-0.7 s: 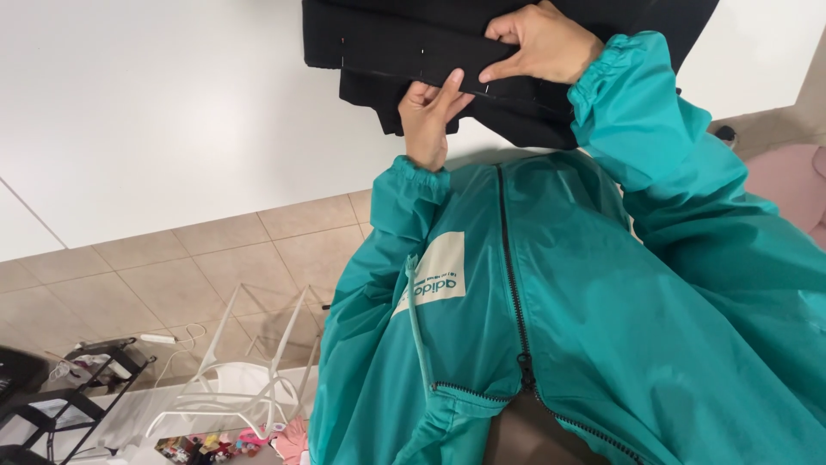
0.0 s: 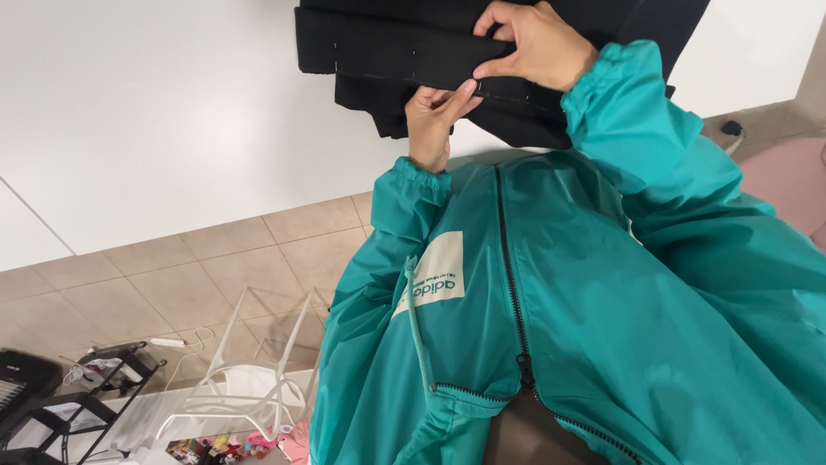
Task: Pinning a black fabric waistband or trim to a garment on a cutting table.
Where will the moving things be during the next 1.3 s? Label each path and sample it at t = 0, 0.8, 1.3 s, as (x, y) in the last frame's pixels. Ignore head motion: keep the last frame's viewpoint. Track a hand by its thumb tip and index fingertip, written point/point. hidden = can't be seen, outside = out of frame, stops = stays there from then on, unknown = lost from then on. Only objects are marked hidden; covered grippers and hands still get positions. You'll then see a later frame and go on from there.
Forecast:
silver sewing pin: (479, 87) (488, 65) (488, 76)
right hand: (477, 76)/(482, 33) (494, 56)/(501, 54) (495, 67)/(504, 62)

